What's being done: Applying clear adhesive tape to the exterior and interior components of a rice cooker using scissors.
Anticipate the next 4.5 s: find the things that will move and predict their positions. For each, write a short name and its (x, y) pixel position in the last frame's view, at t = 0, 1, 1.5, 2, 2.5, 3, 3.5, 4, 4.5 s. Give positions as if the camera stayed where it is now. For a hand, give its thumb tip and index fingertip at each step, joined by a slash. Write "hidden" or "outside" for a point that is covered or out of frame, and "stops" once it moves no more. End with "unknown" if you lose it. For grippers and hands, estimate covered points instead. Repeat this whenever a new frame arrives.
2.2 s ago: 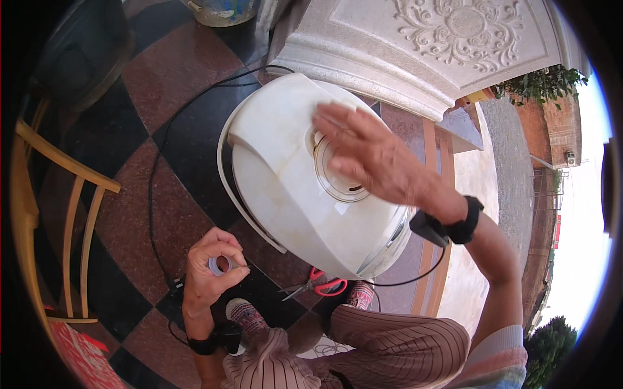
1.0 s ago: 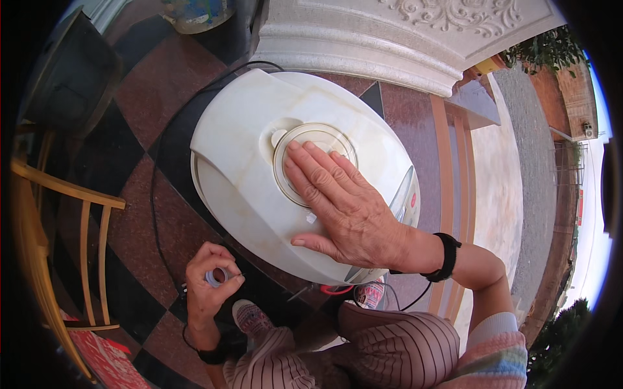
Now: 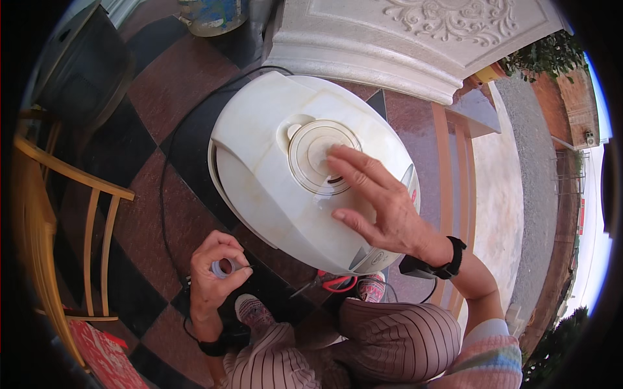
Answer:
roll of clear tape: (225, 266) (238, 266) (258, 266) (268, 269) (267, 269) (277, 270) (272, 254) (266, 258) (238, 190)
left hand: (247, 270)/(243, 264) (264, 273)/(258, 263) (278, 259)/(276, 257) (292, 297)/(281, 241) (295, 282)/(278, 250) (299, 290)/(295, 250) (304, 257)/(290, 237) (290, 259)/(284, 241) (258, 176)/(250, 182)
right hand: (338, 212)/(337, 158) (332, 242)/(324, 211) (284, 269)/(288, 255) (300, 257)/(307, 252) (319, 246)/(328, 245) (336, 228)/(343, 225) (356, 194)/(362, 194) (357, 172)/(363, 174) (329, 108)/(335, 112)

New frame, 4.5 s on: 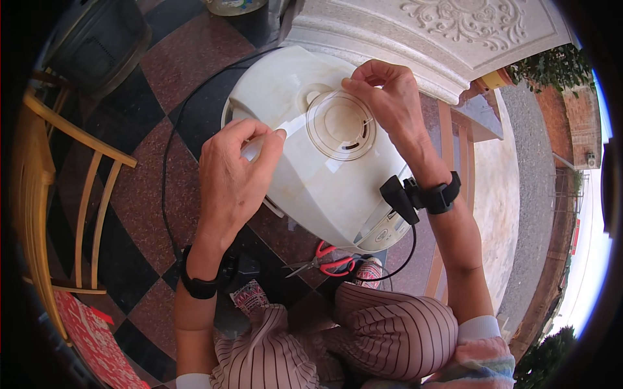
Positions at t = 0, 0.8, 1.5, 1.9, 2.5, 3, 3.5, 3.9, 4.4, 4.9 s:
left hand: (278, 134)/(267, 143) (284, 132)/(265, 138) (276, 132)/(248, 142) (275, 135)/(244, 145) (276, 134)/(245, 146) (273, 134)/(241, 147) (273, 134)/(242, 145) (276, 125)/(248, 144) (272, 129)/(263, 138) (260, 134)/(241, 142)
right hand: (348, 83)/(353, 88) (349, 81)/(354, 86) (339, 85)/(350, 83) (339, 82)/(345, 75) (326, 150)/(323, 99) (317, 160)/(318, 105) (300, 183)/(298, 128) (295, 178)/(297, 131) (291, 175)/(295, 128) (375, 262)/(358, 235)

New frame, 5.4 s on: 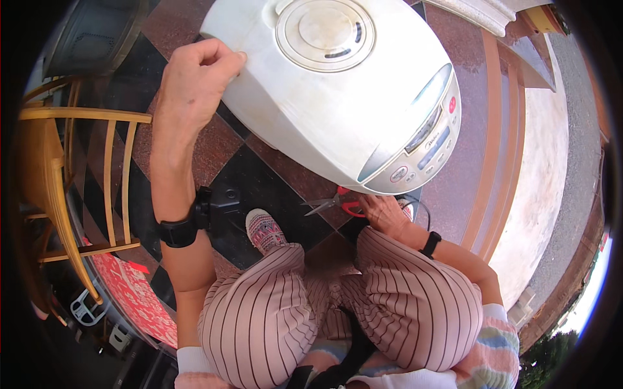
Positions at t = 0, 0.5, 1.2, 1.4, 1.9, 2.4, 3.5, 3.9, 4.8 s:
roll of clear tape: (228, 78) (233, 76) (232, 76) (231, 75) (235, 75) (157, 127) (169, 152) (178, 150) (169, 158)
red-handled scissors: (342, 202) (347, 233) (346, 127) (334, 113) (327, 109) (329, 221) (340, 205) stops
left hand: (239, 55)/(226, 74) (238, 54)/(232, 70) (239, 55)/(235, 74) (243, 52)/(239, 72) (244, 53)/(239, 73) (154, 91)/(168, 100) (166, 121)/(177, 129) (175, 119)/(183, 130) (162, 130)/(172, 140)
right hand: (367, 210)/(358, 191) (369, 248)/(361, 221) (352, 104)/(351, 178) (334, 86)/(340, 170) (323, 84)/(347, 164) (336, 244)/(345, 222) (277, 164)/(257, 97) (277, 115)/(274, 43) (424, 63)/(424, 28)

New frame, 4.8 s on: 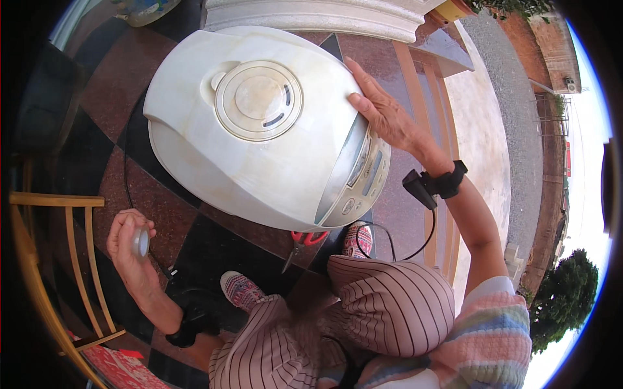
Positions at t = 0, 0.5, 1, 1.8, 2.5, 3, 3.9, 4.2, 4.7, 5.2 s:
roll of clear tape: (141, 242) (154, 233) (109, 215) (185, 220) (247, 212) (236, 205) (237, 202) (243, 197) (243, 199) (238, 204)
white rice cooker lid: (255, 122) (255, 122) (111, 60) (95, 38) stops
left hand: (128, 216)/(139, 223) (143, 205)/(153, 213) (96, 188)/(103, 175) (173, 183)/(200, 194) (230, 175)/(250, 186) (200, 175)/(242, 186) (269, 194)/(253, 184) (267, 186)/(254, 181) (262, 188)/(257, 180) (264, 189)/(250, 181)
right hand: (348, 105)/(343, 69) (362, 158)/(374, 102) (349, 145)/(388, 48) (283, 192)/(264, 157) (267, 192)/(266, 183) (265, 184)/(259, 174) (250, 197)/(247, 191) (257, 188)/(250, 186) (257, 189)/(249, 191) (252, 187)/(252, 193)

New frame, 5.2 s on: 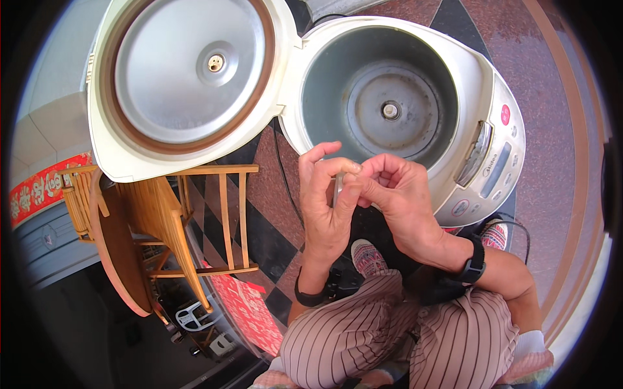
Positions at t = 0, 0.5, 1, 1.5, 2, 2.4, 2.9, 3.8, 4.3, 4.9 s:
roll of clear tape: (338, 191) (332, 202) (340, 202) (336, 198) (310, 195) (258, 170) (243, 151) (224, 123) (213, 107) (216, 105)
left hand: (362, 180)/(355, 170) (364, 192)/(341, 179) (368, 208)/(352, 180) (356, 198)/(348, 180) (335, 187)/(327, 177) (278, 156)/(277, 153) (254, 131)/(256, 130) (234, 106)/(228, 110) (218, 97)/(211, 103) (222, 95)/(206, 96)
right hand: (353, 176)/(356, 181) (345, 187)/(355, 187) (351, 179)/(357, 173) (359, 173)/(355, 161) (350, 160)/(343, 134) (288, 111)/(293, 107) (263, 78)/(267, 72) (242, 57)/(248, 53) (233, 61)/(238, 55) (230, 57)/(235, 53)

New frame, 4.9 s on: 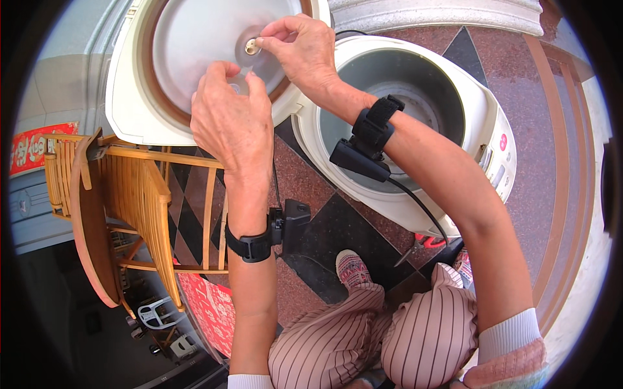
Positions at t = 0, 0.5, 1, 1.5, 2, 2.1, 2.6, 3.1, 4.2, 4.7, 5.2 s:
red-handled scissors: (422, 243) (422, 243) (422, 243) (422, 243) (422, 243) (422, 243) (422, 243) (422, 243) (422, 243) (414, 251) (429, 142)
left hand: (249, 76)/(231, 74) (249, 77)/(228, 69) (249, 76)/(229, 69) (249, 74)/(228, 67) (256, 73)/(233, 65) (260, 73)/(237, 62) (258, 72)/(227, 63) (259, 75)/(227, 65) (231, 57)/(203, 51) (247, 75)/(236, 74) (241, 72)/(228, 73)
right hand: (260, 43)/(266, 39) (259, 39)/(267, 38) (260, 37)/(272, 33) (276, 36)/(279, 36) (251, 47)/(252, 51) (255, 44)/(256, 49) (263, 40)/(284, 48) (271, 35)/(294, 45) (439, 274)/(425, 269) (429, 256)/(422, 240) (439, 182)/(460, 131)

